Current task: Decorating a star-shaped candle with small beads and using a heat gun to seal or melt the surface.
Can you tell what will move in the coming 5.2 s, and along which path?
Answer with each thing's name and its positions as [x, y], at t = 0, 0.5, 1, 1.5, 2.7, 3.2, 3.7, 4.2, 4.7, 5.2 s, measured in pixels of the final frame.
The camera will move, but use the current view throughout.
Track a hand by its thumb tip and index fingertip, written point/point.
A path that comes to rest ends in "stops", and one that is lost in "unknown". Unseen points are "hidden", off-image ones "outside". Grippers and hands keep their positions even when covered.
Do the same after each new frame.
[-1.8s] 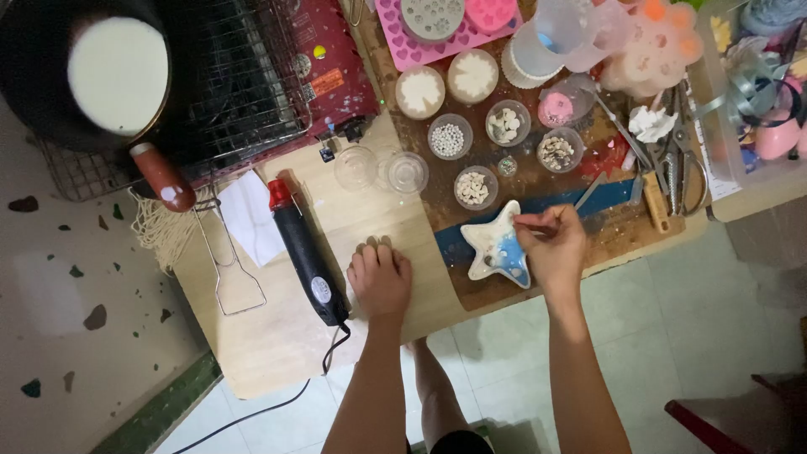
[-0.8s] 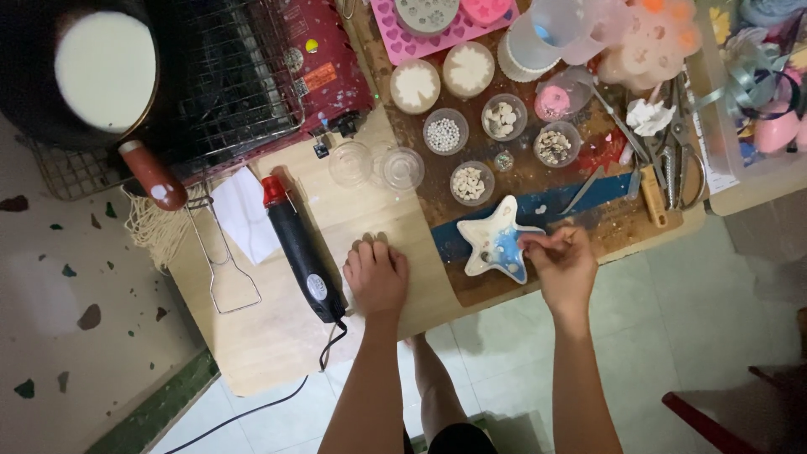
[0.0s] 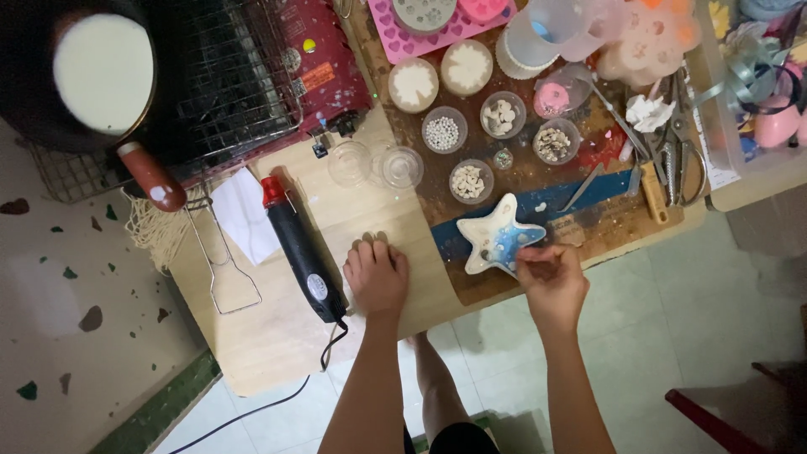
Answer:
blue and white star candle with shells and beads: [497, 238] [497, 238] [497, 238] [497, 238] [497, 238] [502, 240] [598, 312] outside outside outside
black heat gun with red nozzle: [303, 251] [303, 251] [303, 251] [303, 251] [312, 246] [308, 255] [322, 296] stops
left hand: [396, 253]/[384, 252] [396, 251]/[383, 250] [399, 250]/[385, 248] [398, 253]/[383, 245] [346, 283]/[354, 290] [361, 310]/[346, 290] [500, 269]/[518, 268] outside outside outside
right hand: [518, 260]/[537, 258] [524, 259]/[545, 252] [522, 261]/[528, 256] [532, 269]/[541, 263] [540, 255]/[553, 256] [514, 285]/[543, 227] [609, 387]/[678, 301] outside outside outside

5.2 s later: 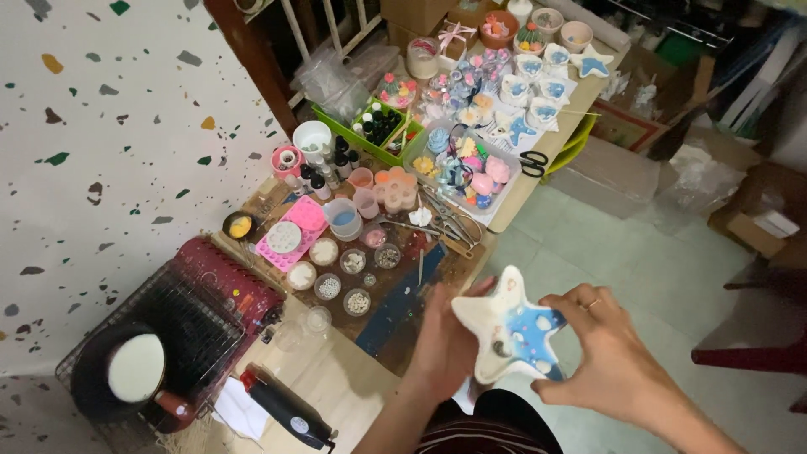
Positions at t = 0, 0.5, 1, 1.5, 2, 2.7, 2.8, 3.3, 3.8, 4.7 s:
blue and white star candle with shells and beads: [509, 329] [485, 348] [476, 346] [480, 348] [300, 392] outside outside [329, 349] [340, 360] [322, 365]
black heat gun with red nozzle: [286, 409] [286, 409] [286, 409] [286, 409] [286, 409] outside outside outside [73, 449] [70, 434]
left hand: [442, 285]/[496, 283] [427, 299]/[491, 287] [428, 306]/[489, 295] [427, 299]/[490, 286] [215, 399]/[278, 350] outside/[181, 436] outside/[181, 417] [275, 334]/[324, 320] [300, 327]/[333, 310] [293, 331]/[311, 320]
right hand: [544, 384]/[544, 306] [503, 346]/[507, 312] [478, 367]/[446, 340] [489, 344]/[482, 320] [399, 382]/[393, 373] [348, 448]/[316, 439] [383, 452]/[339, 435] outside/[297, 419] [211, 389]/[247, 321] [206, 382]/[234, 319]

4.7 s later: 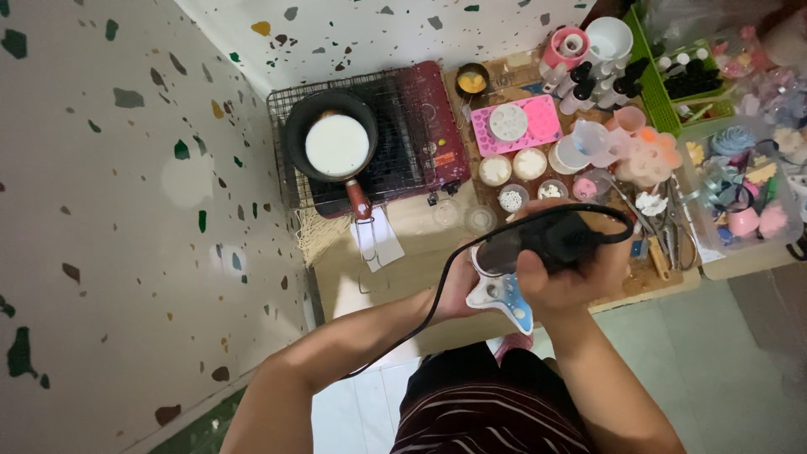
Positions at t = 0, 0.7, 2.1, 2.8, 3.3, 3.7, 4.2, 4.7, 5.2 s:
blue and white star candle with shells and beads: [502, 288] [504, 262] [468, 270] [512, 272] [533, 300] [544, 313] [549, 317] stops
black heat gun with red nozzle: [536, 243] [569, 382] [453, 303] stops
left hand: [493, 236]/[523, 243] [466, 217]/[513, 234] [402, 238]/[463, 226] [447, 243]/[506, 229] [489, 257]/[548, 262] [494, 259]/[548, 261] [499, 259]/[551, 267] [500, 258]/[555, 266] [505, 260]/[559, 260]
right hand: [520, 254]/[576, 215] [577, 448]/[569, 421] [523, 211]/[523, 208] [596, 208]/[601, 198] [525, 291]/[510, 269] [532, 281]/[527, 265] [527, 295]/[527, 282] [527, 298]/[529, 284] [530, 300]/[530, 287]

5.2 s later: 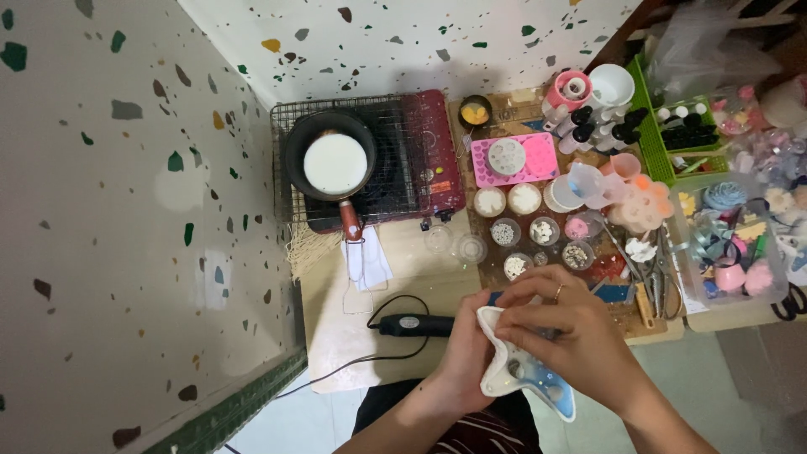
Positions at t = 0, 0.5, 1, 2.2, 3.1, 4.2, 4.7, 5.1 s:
blue and white star candle with shells and beads: [525, 357] [538, 332] [546, 333] [610, 375] outside [446, 264] [524, 290] [531, 298]
black heat gun with red nozzle: [435, 325] [435, 325] [435, 325] [435, 325] [435, 325] [523, 419] outside [621, 438]
left hand: [484, 290]/[536, 295] [488, 279]/[550, 282] [494, 277]/[548, 276] [555, 292]/[635, 322] [787, 363]/outside [389, 231]/[447, 221] [491, 244]/[541, 264] [497, 252]/[546, 264]
right hand: [501, 335]/[503, 322] [565, 367]/[573, 359] [517, 409]/[508, 390] [726, 430]/[723, 426] outside [518, 418]/[515, 395] outside/[654, 450] outside

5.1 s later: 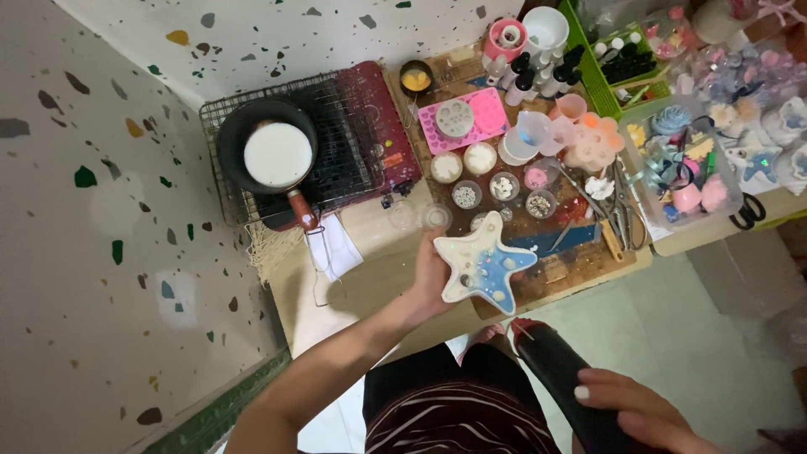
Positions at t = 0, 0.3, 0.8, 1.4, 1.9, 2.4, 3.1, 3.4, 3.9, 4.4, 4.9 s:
blue and white star candle with shells and beads: [482, 265] [488, 275] [491, 291] [488, 295] [495, 309] [492, 307] [496, 298] [491, 281] [488, 293] [463, 253] [470, 249]
black heat gun with red nozzle: [570, 385] [569, 381] [566, 374] [581, 371] [573, 367] [571, 362] [558, 351] [543, 369] [556, 366] [526, 387] [481, 313]
left hand: [441, 226]/[491, 228] [446, 235]/[495, 240] [452, 245]/[504, 252] [451, 246]/[503, 254] [465, 259]/[513, 268] [464, 258]/[512, 267] [464, 254]/[512, 262] [455, 246]/[504, 250] [453, 249]/[501, 255] [416, 221]/[469, 220] [396, 219]/[462, 205]
right hand: [629, 427]/[618, 405] [626, 410]/[601, 387] [651, 401]/[595, 384] [659, 400]/[617, 369] [647, 383]/[602, 366] [643, 378]/[598, 358] [549, 410]/[597, 347] [610, 399]/[578, 373] [630, 397]/[593, 371] [548, 422]/[534, 402] [413, 355]/[393, 318]

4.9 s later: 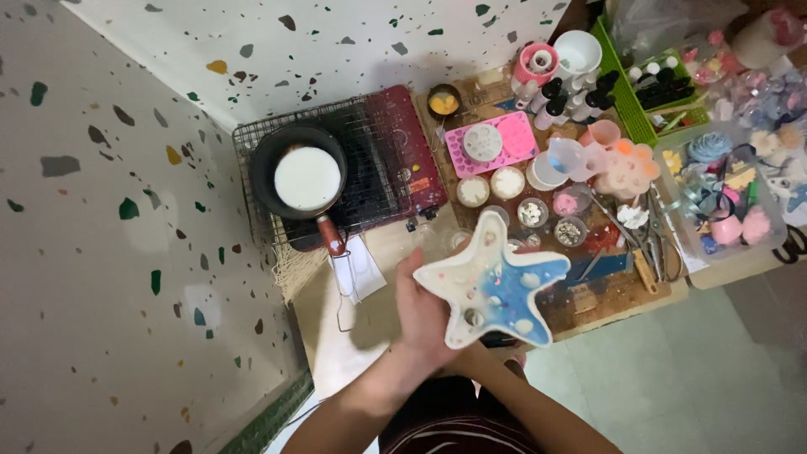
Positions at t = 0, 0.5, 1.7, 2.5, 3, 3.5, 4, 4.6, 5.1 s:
blue and white star candle with shells and beads: [490, 285] [504, 296] [706, 385] outside outside outside outside outside outside
black heat gun with red nozzle: [497, 340] hidden [434, 326] stops
left hand: [416, 252]/[483, 239] [427, 260]/[500, 241] [644, 292]/[742, 329] outside outside outside outside outside outside
right hand: [427, 386]/[409, 348] [514, 307]/[495, 240] outside outside outside outside outside outside outside

